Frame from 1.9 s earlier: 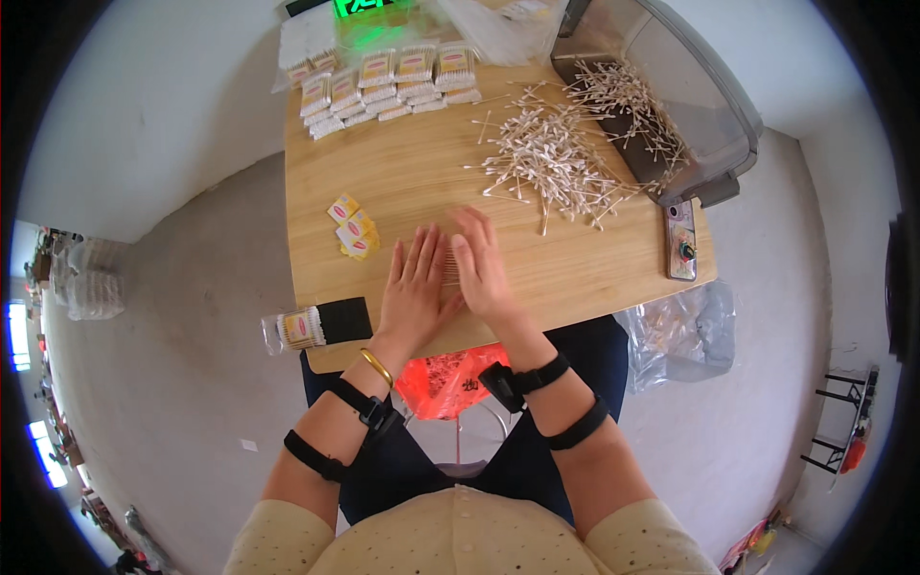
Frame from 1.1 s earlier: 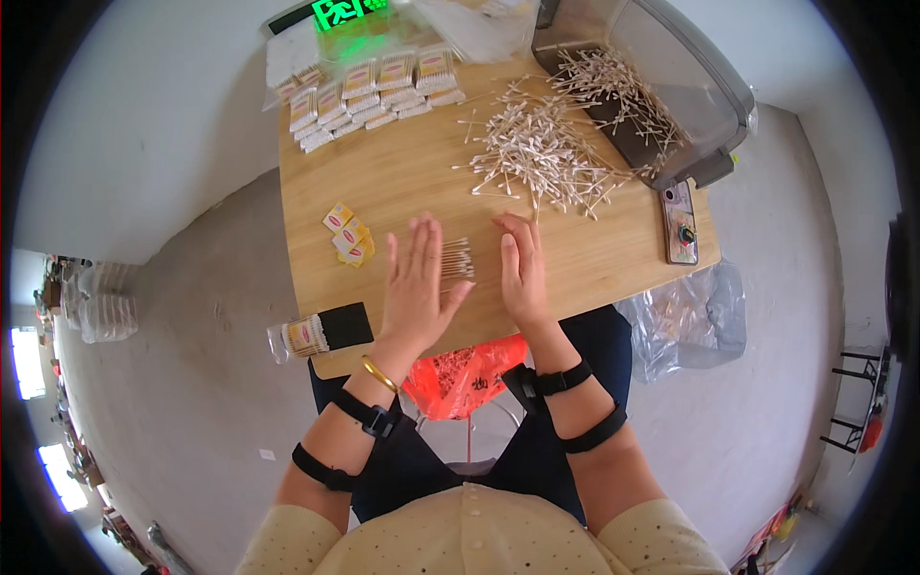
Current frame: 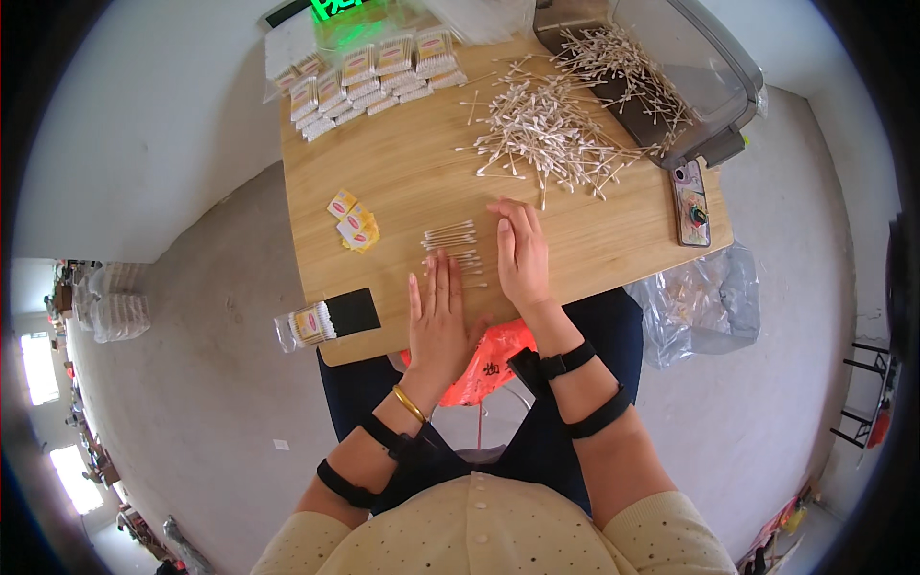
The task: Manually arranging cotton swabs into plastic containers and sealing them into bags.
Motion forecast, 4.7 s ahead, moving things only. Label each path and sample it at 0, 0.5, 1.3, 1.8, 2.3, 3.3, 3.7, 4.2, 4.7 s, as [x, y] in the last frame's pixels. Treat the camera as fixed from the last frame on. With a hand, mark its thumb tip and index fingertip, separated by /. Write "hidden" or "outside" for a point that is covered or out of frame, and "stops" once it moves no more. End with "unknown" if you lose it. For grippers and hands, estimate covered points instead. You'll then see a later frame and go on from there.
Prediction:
right hand: [505, 220]/[495, 207] [499, 219]/[492, 208] [495, 224]/[488, 205] [521, 219]/[512, 199] [531, 228]/[524, 210] [531, 229]/[522, 211] [493, 253]/[487, 224] [489, 280]/[491, 236] [457, 286]/[468, 224]

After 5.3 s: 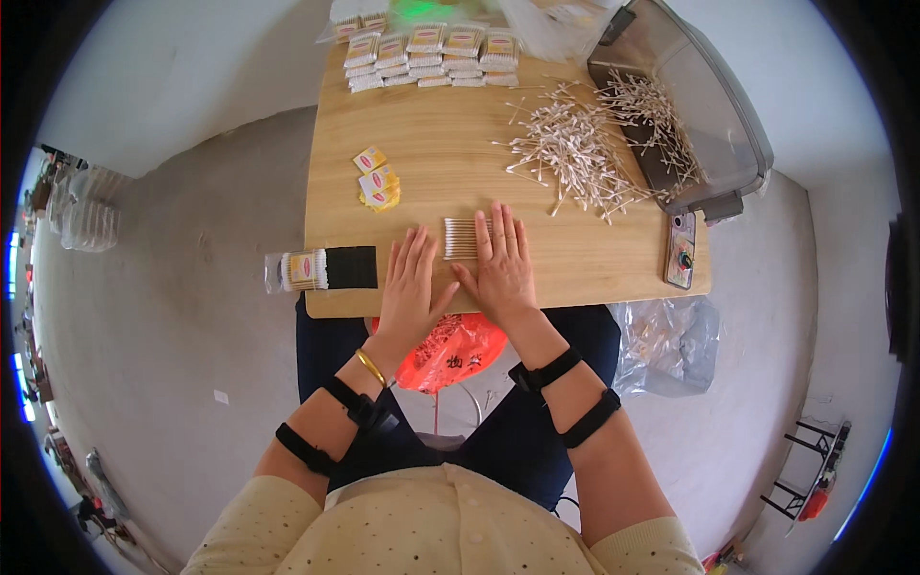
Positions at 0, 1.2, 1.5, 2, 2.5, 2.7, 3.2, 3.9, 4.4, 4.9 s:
row of cotton swabs: [466, 239] [466, 239] [466, 238] [466, 238] [464, 238] [467, 238] [387, 262] [344, 266] [338, 266] hidden

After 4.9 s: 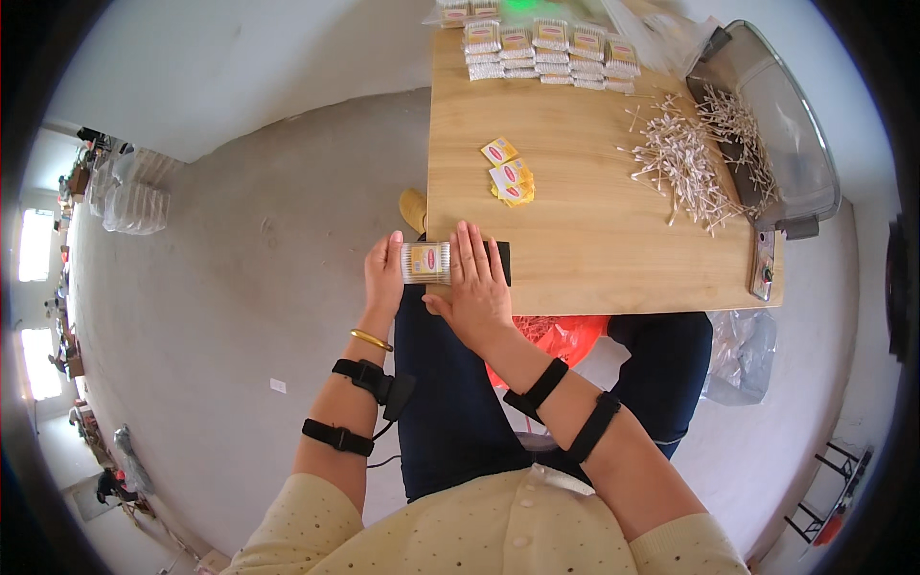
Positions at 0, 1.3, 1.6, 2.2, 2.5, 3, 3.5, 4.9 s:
clear labeled bag of cotton swabs: [425, 262] [406, 260] [405, 259] [343, 277] [453, 284] [602, 448] [634, 525] [626, 480]
left hand: [395, 231]/[395, 256] [416, 248]/[415, 244] [415, 248]/[413, 241] [348, 258]/[358, 246] [408, 289]/[404, 268] [589, 386]/[582, 363] [622, 453]/[625, 422] [604, 419]/[607, 391]
right hand: [425, 296]/[454, 234] [457, 271]/[442, 258] [454, 265]/[440, 255] [387, 279]/[393, 274] [497, 273]/[504, 268] [605, 400]/[602, 373] [656, 468]/[661, 452] [654, 405]/[638, 386]

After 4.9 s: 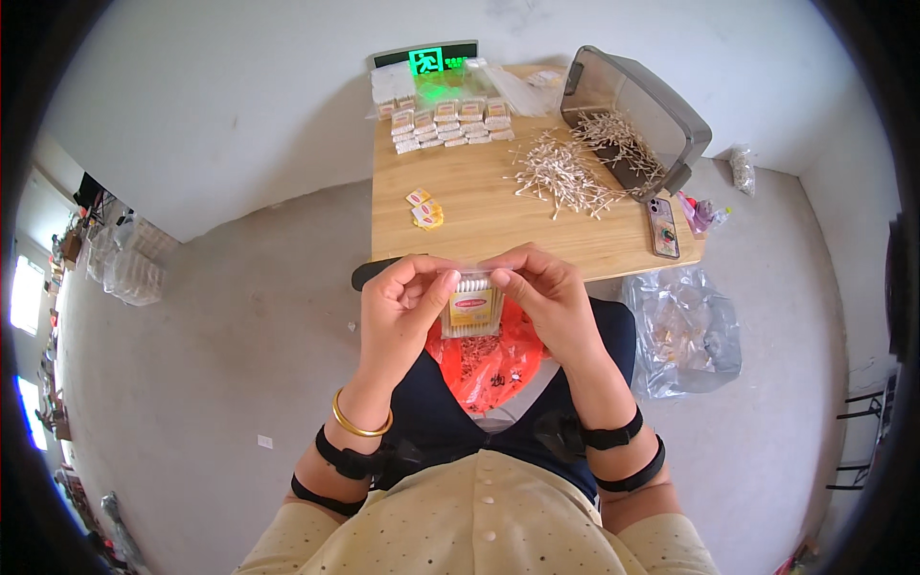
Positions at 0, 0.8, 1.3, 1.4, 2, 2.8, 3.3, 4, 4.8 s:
clear labeled bag of cotton swabs: [471, 303] [470, 273] [479, 266] [478, 267] [474, 275] [477, 271] [477, 266] [461, 261] [477, 306]
left hand: [452, 276]/[456, 267] [460, 260]/[459, 258] [472, 259]/[462, 265] [470, 262]/[461, 267] [471, 272]/[465, 264] [483, 280]/[486, 268] [479, 297]/[484, 286] [436, 258]/[463, 269] [472, 284]/[486, 272]
right hand: [496, 272]/[486, 269] [483, 257]/[490, 257] [487, 260]/[495, 260] [486, 262]/[495, 263] [488, 274]/[500, 274] [490, 267]/[495, 263] [501, 243]/[502, 250] [498, 267]/[503, 290] [525, 298]/[516, 318]

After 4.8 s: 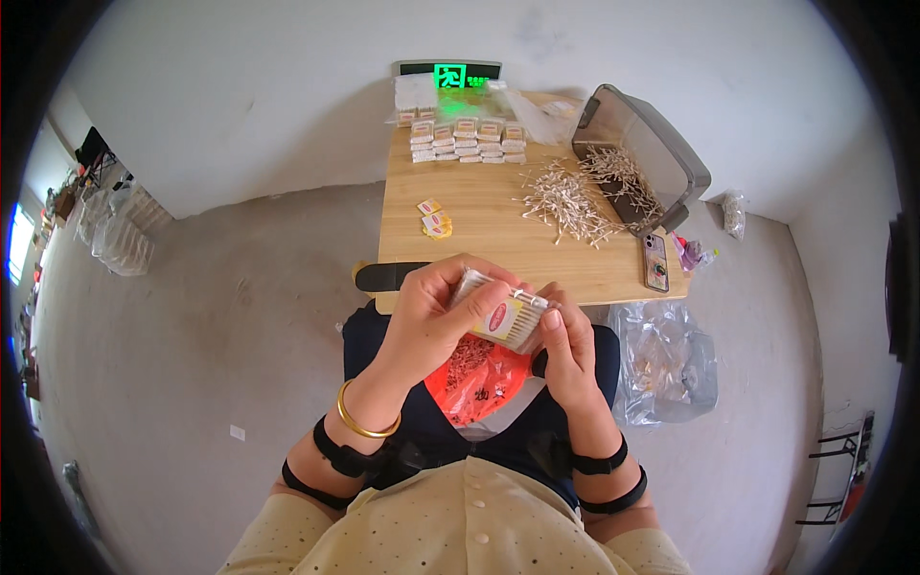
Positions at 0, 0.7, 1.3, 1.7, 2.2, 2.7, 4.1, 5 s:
clear labeled bag of cotton swabs: [499, 310] [510, 312] [523, 328] [512, 325] [496, 297] [498, 268] [418, 130] [418, 130]
left hand: [502, 289]/[512, 280] [498, 326]/[499, 299] [495, 340]/[518, 304] [502, 338]/[512, 294] [498, 300]/[496, 267] [492, 272]/[486, 270] [424, 189]/[423, 189] [453, 242]/[436, 196]
right hand: [543, 308]/[529, 326] [523, 320]/[513, 304] [494, 334]/[488, 310] [500, 334]/[492, 311] [497, 311]/[494, 298] [525, 258]/[522, 262] [512, 275]/[517, 271] [509, 271]/[515, 268]

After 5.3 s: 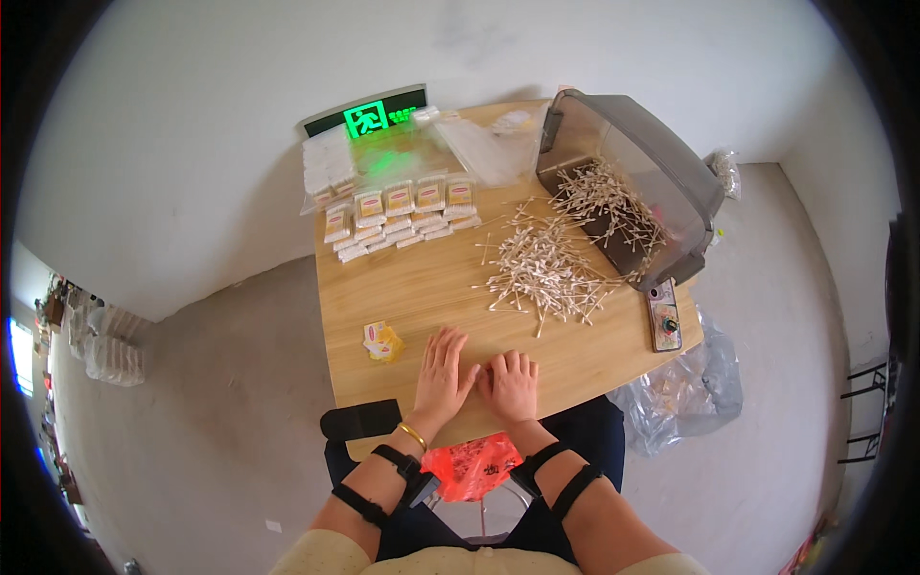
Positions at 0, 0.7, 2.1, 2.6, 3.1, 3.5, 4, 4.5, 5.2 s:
right hand: [486, 372]/[493, 368] [480, 375]/[488, 369] [488, 376]/[498, 368] [493, 375]/[501, 367] [489, 376]/[499, 370] [484, 377]/[494, 370] [481, 377]/[490, 371] [483, 378]/[491, 372] [420, 158]/[421, 155]

